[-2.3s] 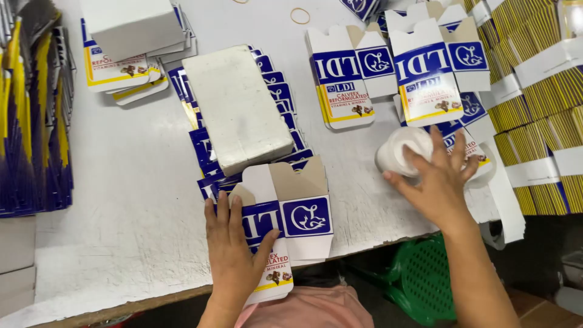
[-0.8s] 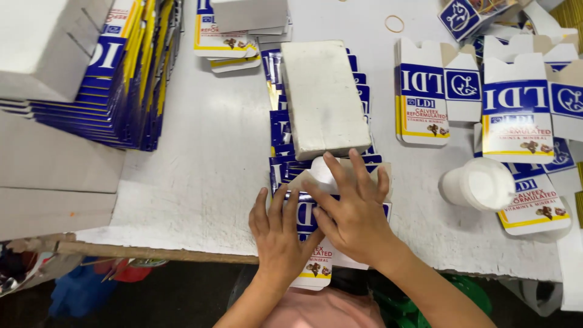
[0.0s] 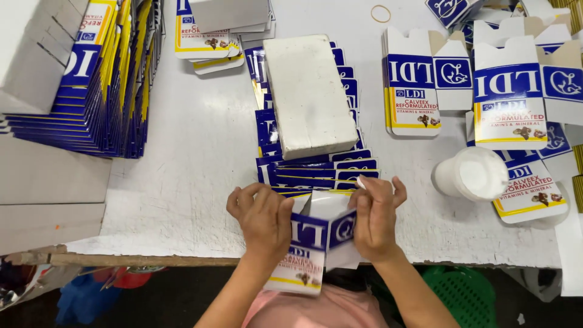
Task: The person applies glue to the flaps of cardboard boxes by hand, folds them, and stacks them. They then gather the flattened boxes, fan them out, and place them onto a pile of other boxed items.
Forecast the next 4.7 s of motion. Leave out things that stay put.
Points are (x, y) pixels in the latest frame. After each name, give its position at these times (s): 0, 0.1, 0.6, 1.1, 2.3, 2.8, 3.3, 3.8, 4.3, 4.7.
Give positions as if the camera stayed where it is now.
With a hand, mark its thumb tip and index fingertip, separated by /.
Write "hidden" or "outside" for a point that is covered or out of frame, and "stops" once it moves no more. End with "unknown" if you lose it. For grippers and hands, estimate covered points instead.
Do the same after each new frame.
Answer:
blue and white LDI carton: (424, 83) (424, 83) (424, 83) (392, 153) (319, 228) (321, 229) (327, 253) (315, 237) (320, 230) (323, 231)
left hand: (290, 197)/(285, 205) (285, 191)/(282, 190) (333, 224)/(341, 199) (329, 249)/(315, 185) (320, 230)/(288, 194) (319, 231)/(283, 196) (307, 238)/(293, 216) (316, 226)/(297, 200) (340, 226)/(344, 199) (340, 228)/(343, 200)
right hand: (362, 198)/(360, 179) (360, 187)/(363, 167) (382, 141)/(427, 114) (367, 232)/(420, 163) (381, 206)/(398, 170) (321, 221)/(314, 190) (399, 219)/(419, 184) (350, 193)/(374, 167) (390, 116)/(456, 82) (386, 125)/(456, 80)

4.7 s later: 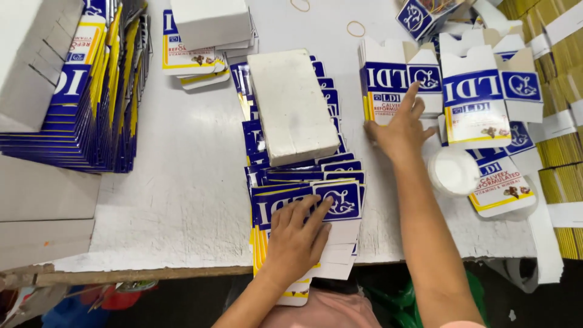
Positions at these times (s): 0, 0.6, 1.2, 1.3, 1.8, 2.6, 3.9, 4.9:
blue and white LDI carton: (399, 89) (328, 241) (309, 256) (309, 243) (310, 224) (305, 223) (308, 231) hidden
blue and white LDI carton: hidden (394, 90) (394, 90) (394, 90) (394, 90) (394, 90) (394, 90) (309, 227)
left hand: (328, 228)/(329, 200) (294, 219)/(303, 208) (258, 207)/(293, 213) (288, 219)/(274, 187) (311, 227)/(274, 191) (308, 230)/(275, 191) (303, 217)/(282, 185) (285, 221)/(293, 217)
right hand: (366, 128)/(425, 83) (374, 213)/(399, 159) (366, 213)/(344, 187) (348, 212)/(354, 176) (346, 203)/(384, 160) (373, 193)/(357, 173) (343, 188)/(369, 162) (337, 272)/(351, 207)

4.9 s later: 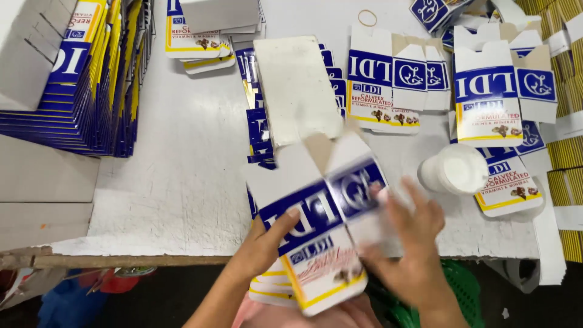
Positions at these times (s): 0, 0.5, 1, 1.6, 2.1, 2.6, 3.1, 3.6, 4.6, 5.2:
blue and white LDI carton: (323, 223) (317, 263) (320, 223) (317, 222) (319, 223) (324, 239) (316, 237) (315, 238) hidden hidden
blue and white LDI carton: (383, 82) (383, 82) (383, 82) (383, 82) (383, 82) (383, 82) (383, 82) (393, 92) (318, 244) (324, 236)
left hand: (296, 216)/(303, 213) (289, 222)/(304, 217) (318, 225)/(288, 188) (315, 222)/(281, 188) (316, 223)/(281, 188) (310, 226)/(288, 216) (308, 220)/(278, 187) (319, 229)/(334, 204) (287, 221)/(296, 209) (283, 219)/(274, 198)
right hand: (346, 271)/(367, 207) (354, 244)/(350, 200) (373, 203)/(391, 168) (302, 207)/(295, 179) (371, 201)/(382, 169) (385, 203)/(402, 170) (350, 192)/(374, 165) (361, 113)/(419, 79) (369, 227)/(382, 175) (354, 217)/(394, 167)

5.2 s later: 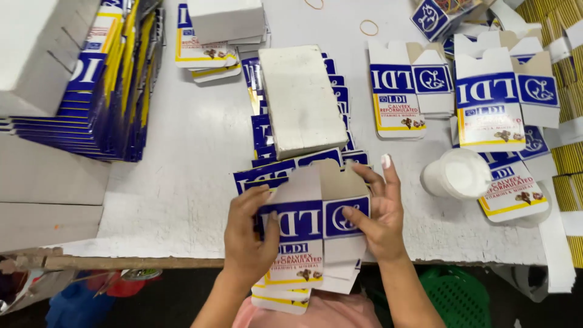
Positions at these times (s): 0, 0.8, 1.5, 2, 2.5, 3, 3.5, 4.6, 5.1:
blue and white LDI carton: (312, 230) (312, 221) (310, 223) (309, 226) (321, 255) (309, 242) (312, 239) hidden hidden
blue and white LDI carton: (405, 90) (405, 90) (405, 90) (405, 90) (405, 90) (405, 90) (405, 90) (316, 249) (315, 221)
left hand: (275, 216)/(265, 196) (305, 233)/(273, 194) (309, 231)/(274, 194) (308, 230)/(272, 199) (305, 234)/(301, 221) (292, 207)/(261, 167) (324, 234)/(331, 209) (279, 220)/(290, 225) (315, 225)/(283, 185)
right hand: (345, 211)/(382, 159) (427, 191)/(444, 173) (367, 193)/(363, 175) (297, 213)/(286, 191) (380, 217)/(403, 180) (348, 191)/(378, 158) (372, 127)/(421, 102) (338, 234)/(352, 184) (368, 202)/(387, 164)

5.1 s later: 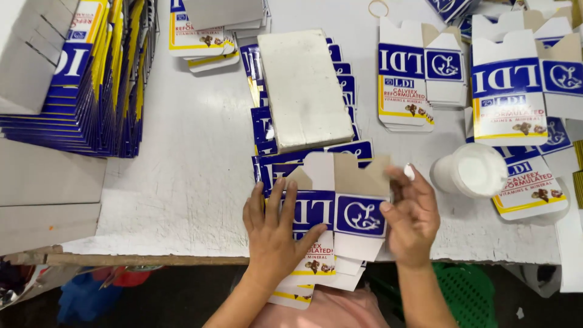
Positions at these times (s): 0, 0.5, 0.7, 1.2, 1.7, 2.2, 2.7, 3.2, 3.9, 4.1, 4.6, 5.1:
blue and white LDI carton: (323, 223) (321, 222) (316, 225) (329, 263) (323, 261) (323, 255) (314, 264) (328, 223) (322, 242) (323, 241) (311, 271) hidden
blue and white LDI carton: (414, 74) (414, 74) (414, 74) (414, 74) (414, 74) (414, 74) (414, 74) (414, 74) (414, 74) (419, 75) (350, 217) (342, 280)
left hand: (323, 227)/(290, 186) (320, 225)/(282, 190) (319, 230)/(280, 193) (306, 229)/(307, 222) (294, 271)/(296, 253) (299, 235)/(294, 208) (282, 256)/(284, 235) (316, 208)/(289, 156) (335, 231)/(346, 204) (337, 232)/(348, 202) (324, 232)/(321, 203) (291, 223)/(305, 202)
right hand: (380, 205)/(402, 165) (323, 214)/(316, 182) (323, 213)/(314, 188) (392, 214)/(416, 176) (376, 209)/(405, 175) (367, 206)/(405, 176) (368, 228)/(379, 189) (361, 187)/(391, 157) (393, 109)/(445, 88) (391, 110)/(458, 77) (365, 278)/(409, 217) (368, 250)/(387, 187)

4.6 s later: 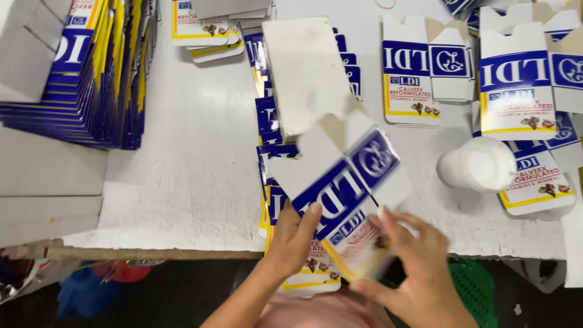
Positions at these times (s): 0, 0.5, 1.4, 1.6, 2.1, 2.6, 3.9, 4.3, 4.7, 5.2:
blue and white LDI carton: (344, 200) (337, 263) (330, 222) (330, 221) (330, 222) (323, 224) (325, 246) (320, 247) hidden hidden
blue and white LDI carton: (420, 71) (420, 71) (420, 71) (420, 71) (420, 71) (420, 71) (420, 71) (410, 73) (327, 233) (321, 261)
left hand: (322, 221)/(318, 191) (288, 212)/(301, 191) (312, 228)/(280, 189) (313, 226)/(282, 190) (315, 226)/(282, 191) (319, 227)/(288, 193) (326, 230)/(337, 204) (328, 231)/(340, 206) (294, 220)/(305, 216) (278, 223)/(291, 219)
right hand: (364, 264)/(406, 200) (366, 236)/(383, 172) (437, 181)/(460, 160) (440, 178)/(461, 160) (465, 187)/(468, 173) (394, 202)/(380, 187) (372, 173)/(413, 137) (382, 107)/(450, 68) (378, 241)/(399, 178) (356, 237)/(362, 197)

